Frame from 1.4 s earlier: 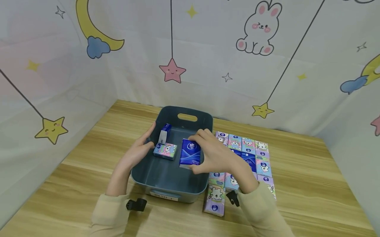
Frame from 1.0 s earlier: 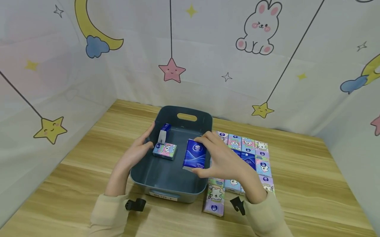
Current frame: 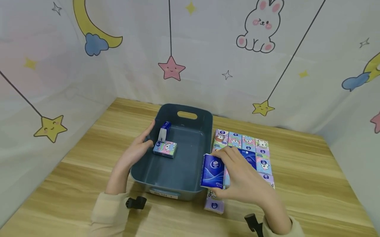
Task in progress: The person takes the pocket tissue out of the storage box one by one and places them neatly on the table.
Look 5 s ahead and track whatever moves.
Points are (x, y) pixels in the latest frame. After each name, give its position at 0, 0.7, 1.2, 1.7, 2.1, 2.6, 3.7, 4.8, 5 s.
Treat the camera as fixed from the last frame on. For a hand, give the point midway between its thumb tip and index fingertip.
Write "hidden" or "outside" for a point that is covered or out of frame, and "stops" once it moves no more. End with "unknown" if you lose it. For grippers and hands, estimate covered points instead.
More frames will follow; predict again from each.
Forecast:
dark blue tissue pack: (213, 171) (231, 190) (235, 198) (235, 200) (233, 200) (232, 200) (229, 204) stops
right hand: (207, 171) (226, 189) (229, 196) (230, 198) (227, 197) (225, 198) (218, 173) (174, 136) (173, 133)

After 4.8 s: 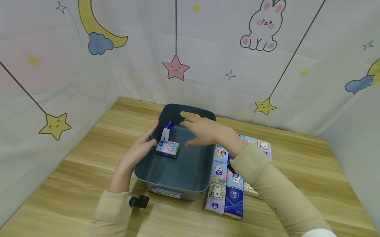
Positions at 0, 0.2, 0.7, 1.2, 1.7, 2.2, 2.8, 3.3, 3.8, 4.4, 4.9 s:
dark blue tissue pack: (167, 131) (167, 131) (167, 131) (166, 132) (166, 132) (169, 134) (169, 135) (178, 137) (187, 141) (203, 153) (222, 172)
right hand: (179, 134) (177, 131) (169, 125) (163, 125) (162, 127) (165, 131) (166, 131) (174, 134) (184, 138) (200, 153) (219, 170)

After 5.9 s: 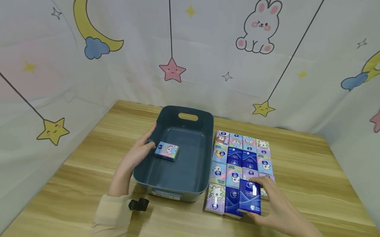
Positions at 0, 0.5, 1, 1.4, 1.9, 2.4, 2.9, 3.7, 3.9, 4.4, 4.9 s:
dark blue tissue pack: (250, 197) (256, 205) (253, 206) stops
right hand: (242, 194) (249, 203) (246, 204) (245, 205) (243, 204) (233, 176) (204, 153) (177, 139) (172, 141) (166, 144) (165, 150)

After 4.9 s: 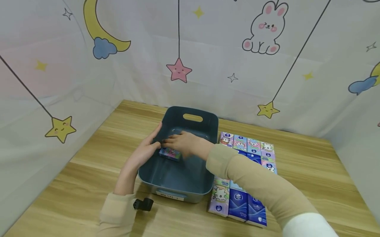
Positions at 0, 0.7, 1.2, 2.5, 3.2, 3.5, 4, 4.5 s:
pastel cartoon tissue pack: (170, 153) (173, 158) (178, 160) (208, 159) (253, 184) (266, 198) (278, 211) (277, 214)
right hand: (169, 151) (170, 153) (174, 157) (205, 159) (247, 182) (257, 195) (271, 209) (268, 211)

